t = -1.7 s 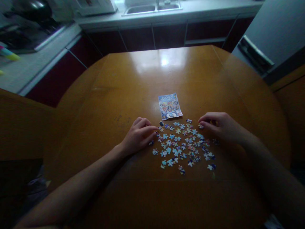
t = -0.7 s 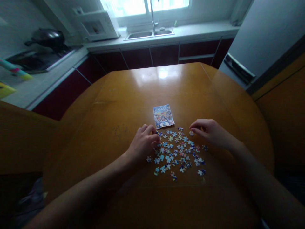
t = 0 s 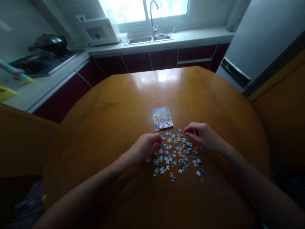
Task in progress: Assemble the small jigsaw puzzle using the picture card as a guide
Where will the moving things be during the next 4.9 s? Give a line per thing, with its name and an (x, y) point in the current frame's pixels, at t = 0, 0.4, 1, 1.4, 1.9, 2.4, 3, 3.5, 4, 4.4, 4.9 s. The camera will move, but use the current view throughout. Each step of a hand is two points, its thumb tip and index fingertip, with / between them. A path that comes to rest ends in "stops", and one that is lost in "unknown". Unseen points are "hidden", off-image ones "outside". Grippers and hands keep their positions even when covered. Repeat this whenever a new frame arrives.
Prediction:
light blue puzzle piece: (158, 144) (176, 135) (176, 135) (175, 134) (197, 108) (193, 115) stops
left hand: (160, 144)/(161, 146) (177, 136)/(177, 135) (178, 138)/(176, 137) (174, 138)/(177, 131) (156, 138)/(159, 130) (134, 122)/(135, 120) (136, 122)/(138, 121) (137, 122)/(139, 121) (137, 122)/(140, 121) (138, 122)/(141, 122) (140, 123)/(142, 123)
right hand: (185, 135)/(184, 136) (175, 139)/(177, 139) (176, 135)/(178, 136) (178, 138)/(177, 137) (198, 109)/(198, 109) (199, 113)/(196, 113) (196, 113)/(195, 114) (196, 114)/(194, 114) (193, 117)/(194, 117) (193, 117)/(194, 117) (195, 115)/(195, 114)

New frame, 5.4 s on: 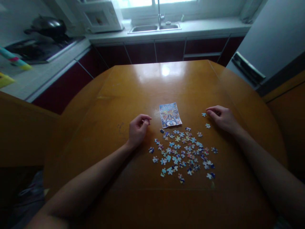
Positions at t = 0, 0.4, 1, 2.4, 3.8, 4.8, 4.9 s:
blue-green puzzle piece: hidden (160, 150) hidden (173, 141) (155, 135) stops
left hand: (148, 120)/(151, 120) (165, 156)/(166, 155) (166, 157)/(165, 156) (174, 144)/(174, 141) (154, 137)/(155, 136) (157, 134)/(157, 134) (157, 133)/(158, 134)
right hand: (207, 112)/(206, 112) (209, 111)/(206, 112) (209, 111)/(207, 112) (173, 142)/(172, 144) (214, 112)/(211, 111) (217, 112)/(214, 111) (217, 112)/(214, 111)

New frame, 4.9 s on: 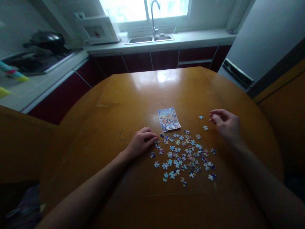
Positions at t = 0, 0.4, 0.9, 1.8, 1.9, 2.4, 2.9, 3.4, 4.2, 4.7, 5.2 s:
right hand: (213, 114)/(210, 113) (216, 112)/(213, 111) (219, 110)/(216, 109) (210, 117)/(207, 117) (209, 119)/(206, 119) (205, 133)/(203, 135) (203, 137)/(200, 137) (201, 136)/(199, 136) (194, 137)/(191, 140) (191, 136)/(190, 138) (192, 135)/(191, 136)

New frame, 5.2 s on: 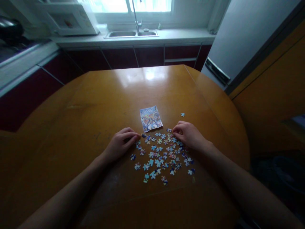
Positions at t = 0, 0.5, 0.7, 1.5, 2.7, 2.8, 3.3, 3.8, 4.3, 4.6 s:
purple-blue puzzle piece: (193, 146) (193, 146) (193, 146) (193, 146) (193, 146) (193, 146) (193, 146) (192, 144) (188, 139) (188, 139)
right hand: (173, 134)/(173, 135) (172, 135)/(172, 137) (173, 135)/(173, 136) (173, 134)/(172, 135) (188, 122)/(186, 122) (187, 123)/(186, 123) (197, 138)/(193, 138) (196, 148)/(194, 143) (193, 149)/(195, 146) (193, 160)/(191, 151)

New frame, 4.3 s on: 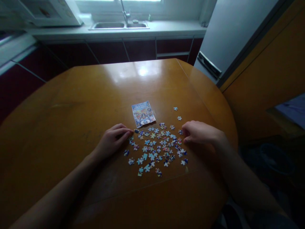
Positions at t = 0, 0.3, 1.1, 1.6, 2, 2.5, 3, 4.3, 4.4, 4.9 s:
right hand: (185, 141)/(187, 139) (186, 152)/(184, 144) (181, 142)/(186, 140) (182, 141)/(185, 142) (180, 140)/(183, 141) (179, 139)/(184, 140) (171, 143)/(171, 145) (160, 154)/(163, 156) (153, 160)/(156, 158) (140, 179)/(143, 176)

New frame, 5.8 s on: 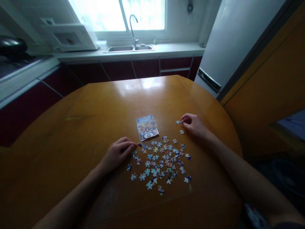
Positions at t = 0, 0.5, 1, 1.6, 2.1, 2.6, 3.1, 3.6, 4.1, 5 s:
light blue puzzle piece: (178, 122) (178, 122) (178, 122) (178, 122) (178, 125) (179, 125) (179, 125) (179, 126) (178, 126) (179, 129)
left hand: (134, 146)/(137, 147) (134, 146)/(137, 147) (134, 146)/(137, 147) (134, 147)/(136, 147) (133, 143)/(138, 142) (177, 125)/(180, 126) (174, 127)/(178, 129) (173, 128)/(179, 129) (174, 130)/(182, 129) (171, 126)/(180, 127)
right hand: (182, 123)/(180, 121) (180, 124)/(178, 124) (181, 125)/(178, 125) (180, 124)/(178, 127) (180, 126)/(179, 130) (187, 123)/(183, 124) (182, 133)/(183, 133) (181, 130)/(182, 130) (180, 130)/(182, 130) (183, 132)/(181, 129)

